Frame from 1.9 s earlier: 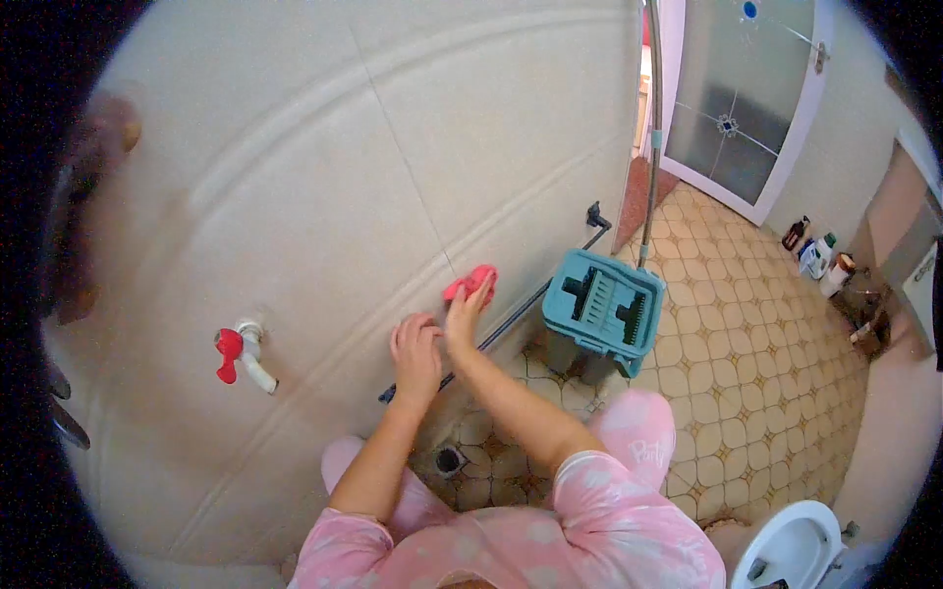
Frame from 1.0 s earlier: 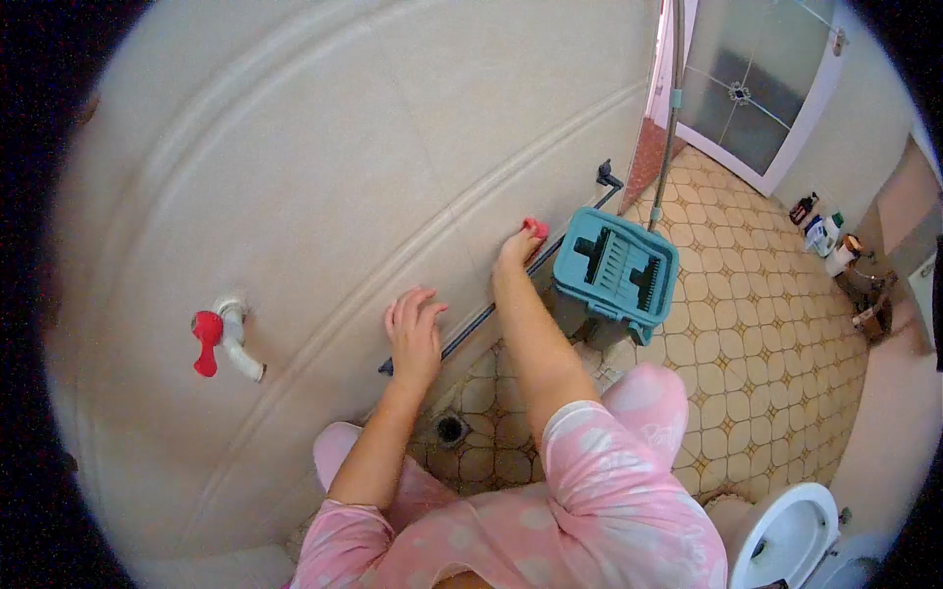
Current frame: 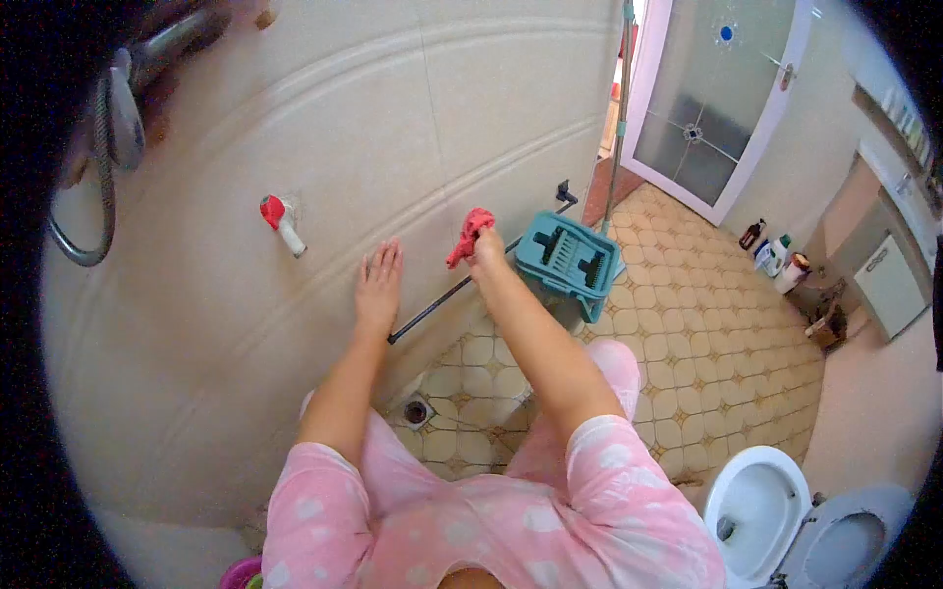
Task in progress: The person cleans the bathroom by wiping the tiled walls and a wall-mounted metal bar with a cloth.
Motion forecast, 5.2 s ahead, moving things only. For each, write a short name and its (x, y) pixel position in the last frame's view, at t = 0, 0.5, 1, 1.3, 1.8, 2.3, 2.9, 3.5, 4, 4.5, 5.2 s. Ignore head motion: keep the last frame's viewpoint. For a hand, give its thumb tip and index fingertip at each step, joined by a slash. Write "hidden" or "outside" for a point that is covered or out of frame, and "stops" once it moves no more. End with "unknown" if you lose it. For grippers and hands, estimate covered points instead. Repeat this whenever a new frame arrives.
pink-red cleaning cloth: (471, 234) (525, 238) (489, 224) (504, 171) (530, 126) (533, 162) (527, 208) (539, 219) (551, 222) (557, 233) (547, 223)
teal and grey mop bucket: (566, 267) (566, 267) (566, 267) (566, 267) (566, 267) (566, 267) (566, 267) (580, 276) (642, 274) (655, 275) (662, 264)
left hand: (393, 279)/(397, 249) (387, 283)/(396, 251) (440, 265)/(429, 229) (486, 226)/(474, 198) (494, 221)/(484, 199) (506, 213)/(492, 194) (526, 206)/(528, 199) (540, 217)/(541, 206) (552, 221)/(555, 211) (560, 235)/(560, 222) (547, 217)/(548, 224)
right hand: (482, 219)/(475, 223) (536, 225)/(529, 223) (495, 217)/(486, 212) (505, 171)/(514, 156) (527, 136)/(542, 113) (535, 161)/(539, 153) (599, 218)/(606, 206) (626, 261)/(623, 253) (686, 274)/(683, 267) (692, 278)/(693, 282) (548, 220)/(546, 210)

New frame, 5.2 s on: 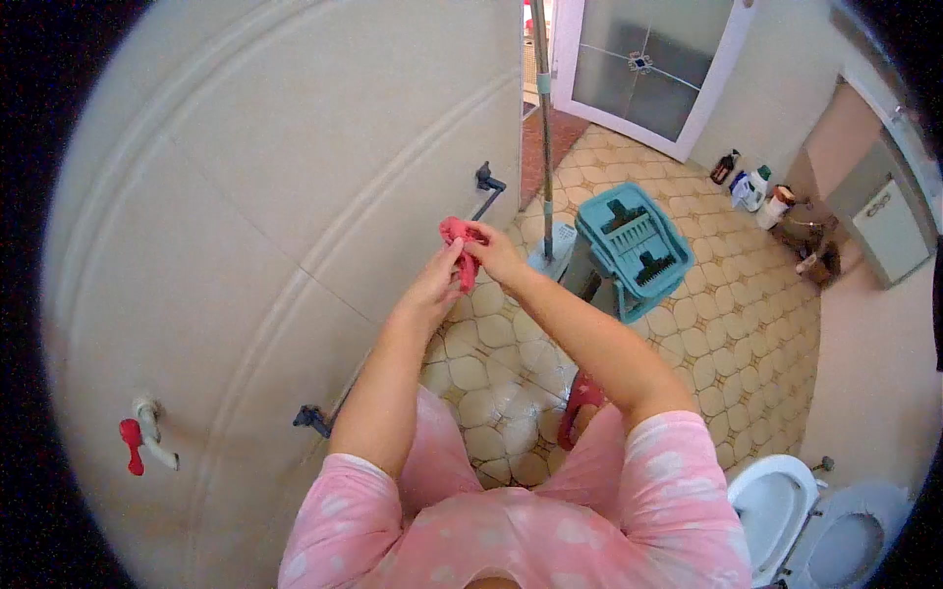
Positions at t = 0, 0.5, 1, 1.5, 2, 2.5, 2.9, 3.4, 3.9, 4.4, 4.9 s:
pink-red cleaning cloth: (461, 247) (436, 194) (467, 201) (434, 228) (438, 212) (385, 235) (457, 116) (376, 281) (434, 235) (397, 288) (468, 255)
left hand: (457, 244)/(465, 244) (396, 248)/(392, 246) (399, 254)/(393, 251) (392, 250)/(392, 251) (377, 267)/(377, 265) (359, 278)/(367, 273) (355, 282)/(361, 280) (356, 281)/(360, 273) (353, 297)/(347, 289) (359, 291)/(356, 280) (365, 314)/(364, 298)
right hand: (462, 243)/(458, 226) (418, 208)/(440, 184) (459, 197)/(472, 196) (430, 217)/(446, 215) (429, 210)/(446, 198) (377, 261)/(379, 225) (443, 119)/(464, 92) (365, 287)/(379, 265) (450, 201)/(441, 208) (382, 286)/(386, 280) (471, 251)/(472, 242)

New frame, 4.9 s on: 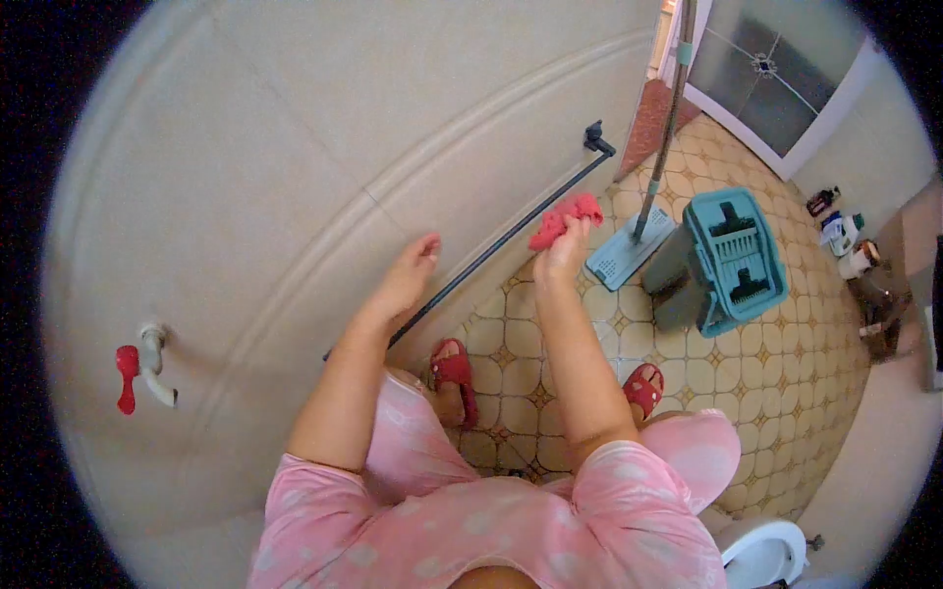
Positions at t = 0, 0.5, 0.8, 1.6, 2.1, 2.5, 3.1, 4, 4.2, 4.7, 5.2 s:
pink-red cleaning cloth: (566, 218) (515, 223) (445, 293) (534, 222) (505, 262) (539, 233) (472, 300) (472, 307) (482, 298) (563, 219) (493, 286)
left hand: (434, 257)/(436, 237) (426, 273)/(423, 253) (432, 269)/(428, 248) (449, 283)/(445, 262) (469, 283)/(467, 260) (449, 277)/(443, 263) (459, 275)/(456, 263) (467, 275)/(466, 260) (477, 273)/(476, 257) (488, 258)/(492, 239) (508, 241)/(510, 229)
right hand: (571, 214)/(574, 205) (512, 215)/(514, 209) (448, 292)/(448, 279) (521, 225)/(529, 214) (518, 250)/(511, 241) (532, 230)/(533, 224) (480, 285)/(477, 281) (476, 294)/(472, 295) (495, 281)/(493, 279) (565, 210)/(562, 210) (502, 270)/(489, 274)

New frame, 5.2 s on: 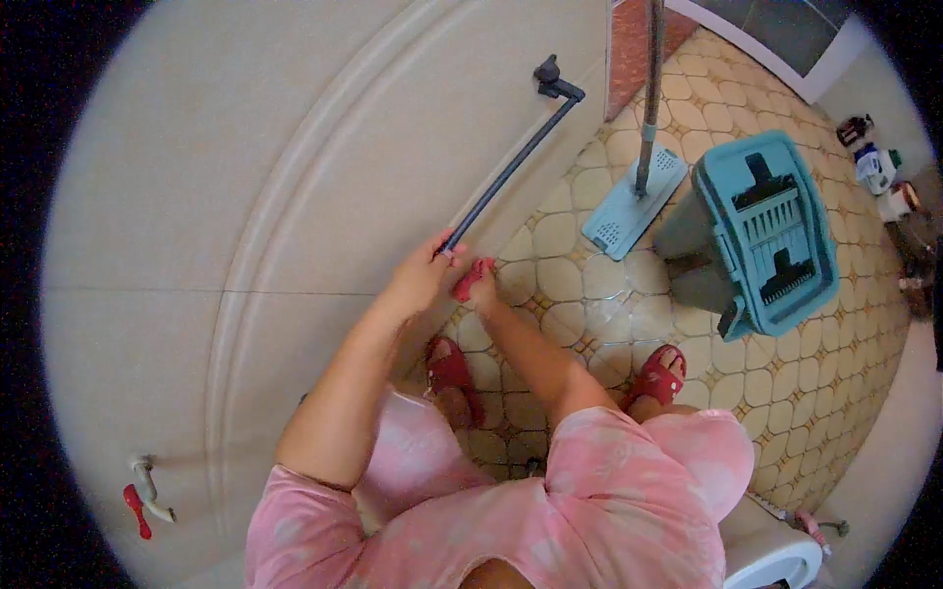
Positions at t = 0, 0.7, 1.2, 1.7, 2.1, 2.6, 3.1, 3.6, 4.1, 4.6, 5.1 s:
pink-red cleaning cloth: (474, 277) (530, 196) (494, 238) (522, 195) (572, 78) (576, 89) (552, 64) (554, 99) (479, 186) (531, 129) (450, 254)
left hand: (449, 254)/(455, 233) (454, 245)/(459, 229) (453, 245)/(464, 227) (454, 246)/(459, 226) (456, 244)/(462, 225) (453, 245)/(459, 228) (457, 242)/(462, 224) (454, 243)/(461, 226) (448, 243)/(453, 225) (420, 252)/(426, 233) (419, 264)/(425, 243)
right hand: (482, 256)/(468, 263) (538, 179)/(529, 180) (507, 219)/(494, 226) (525, 188)/(528, 169) (568, 103)/(566, 74) (573, 87)/(578, 73) (555, 71)/(551, 60) (555, 114)/(547, 100) (480, 207)/(469, 192) (543, 116)/(543, 112) (442, 265)/(453, 238)

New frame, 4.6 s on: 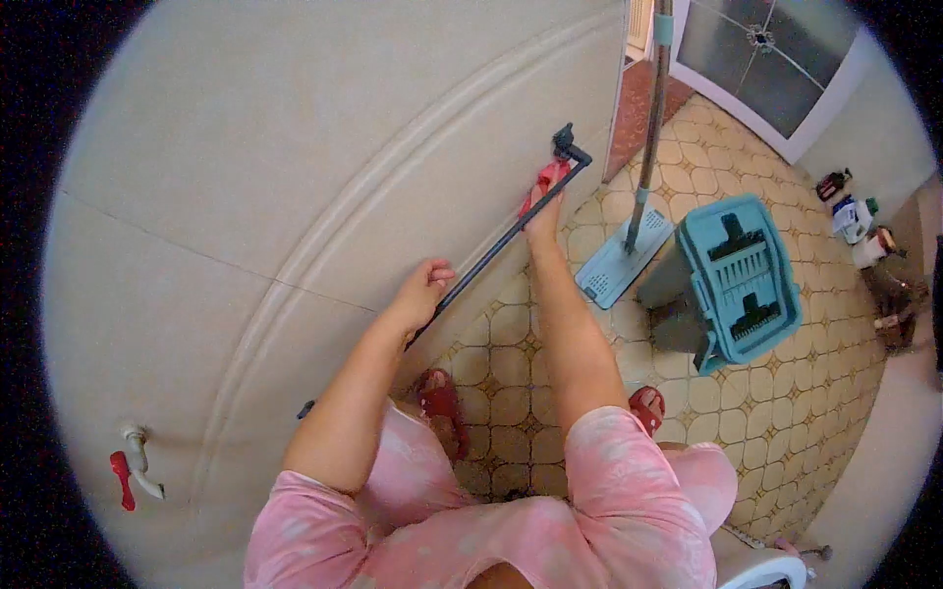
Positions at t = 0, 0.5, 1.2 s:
pink-red cleaning cloth: (545, 186) (464, 288) (519, 237)
left hand: (441, 281)/(447, 266) (442, 291)/(448, 274) (418, 302)/(427, 283)
right hand: (557, 175)/(556, 172) (455, 297)/(468, 273) (522, 231)/(526, 217)

